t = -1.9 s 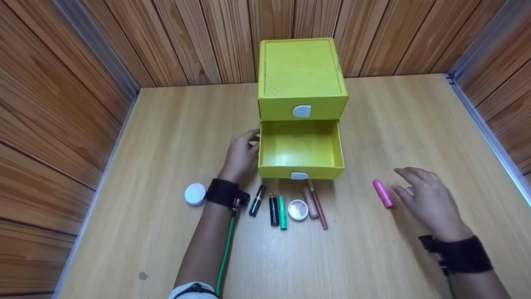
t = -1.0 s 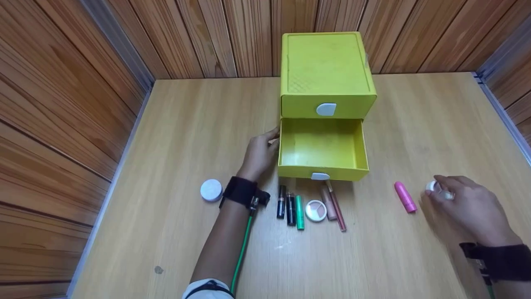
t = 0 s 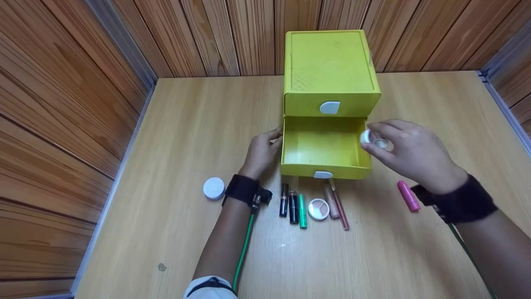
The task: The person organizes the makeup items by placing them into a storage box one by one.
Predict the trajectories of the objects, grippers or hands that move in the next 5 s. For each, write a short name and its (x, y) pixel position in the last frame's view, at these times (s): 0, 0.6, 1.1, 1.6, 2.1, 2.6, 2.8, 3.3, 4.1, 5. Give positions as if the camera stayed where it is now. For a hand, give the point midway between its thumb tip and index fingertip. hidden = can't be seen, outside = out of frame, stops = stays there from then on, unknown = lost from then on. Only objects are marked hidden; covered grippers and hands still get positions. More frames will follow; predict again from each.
small round white makeup compact: (373, 140) (318, 146) (297, 152) (294, 155) (292, 156) stops
right hand: (370, 138) (312, 147) (298, 158) (291, 160) (295, 161) (289, 160) (292, 154) (315, 156) (321, 204) (317, 213)

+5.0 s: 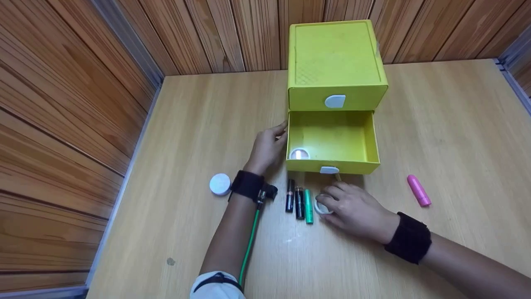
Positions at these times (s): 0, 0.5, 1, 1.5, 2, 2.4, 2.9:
small round white makeup compact: (324, 205) (323, 204) (323, 206) (324, 206) (329, 194) (332, 190) (337, 149)
right hand: (323, 209) (320, 209) (321, 210) (322, 211) (325, 199) (328, 194) (330, 152)

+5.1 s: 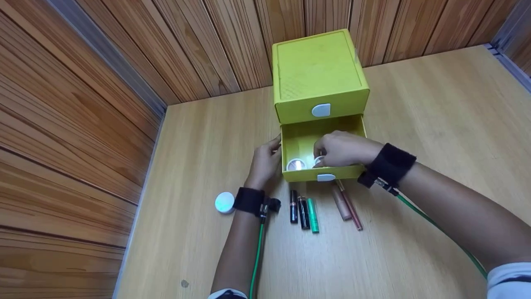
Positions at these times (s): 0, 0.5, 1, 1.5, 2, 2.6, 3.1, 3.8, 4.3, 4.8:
left hand: (288, 138) (287, 139) (287, 138) (287, 139) (287, 139) (289, 140) (284, 142) (240, 185) (237, 201) (236, 201)
right hand: (320, 167) (319, 166) (328, 144) (374, 110) (377, 118) (363, 127) (361, 133) stops

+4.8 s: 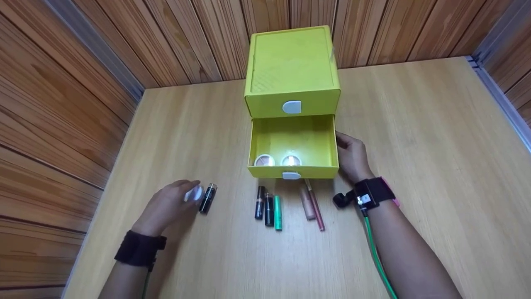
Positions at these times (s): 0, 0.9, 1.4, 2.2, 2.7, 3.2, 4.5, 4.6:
round white cream jar: (193, 194) (201, 172) (225, 157) (279, 144) (309, 145) (321, 149) (323, 156) (323, 156)
left hand: (203, 193) (212, 171) (236, 158) (290, 145) (324, 147) (332, 150) (334, 161) (334, 161)

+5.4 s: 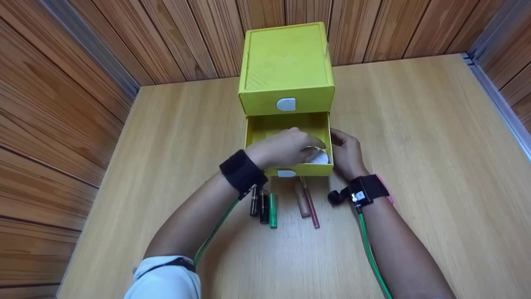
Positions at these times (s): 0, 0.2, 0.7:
left hand: (325, 152) (314, 145) (248, 148)

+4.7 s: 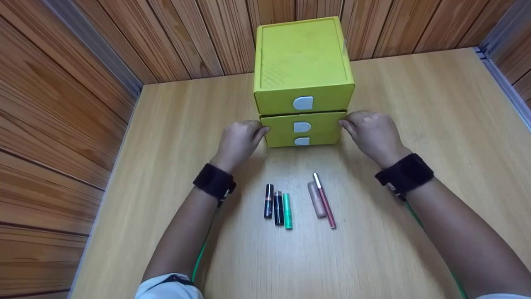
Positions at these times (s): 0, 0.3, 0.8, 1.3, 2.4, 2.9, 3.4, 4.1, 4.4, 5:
yellow drawer with white handle: (302, 140) (302, 140) (302, 140) (302, 139) (303, 146) (303, 153) (304, 159) stops
slim red lip pencil with silver cap: (324, 201) (324, 201) (324, 201) (324, 201) (324, 201) (324, 201) (324, 201) (324, 201) (324, 201) (323, 219)
right hand: (348, 123) (350, 124) (347, 124) (317, 146) (311, 156) (314, 172) (317, 185) (322, 195) (341, 212) (336, 225)

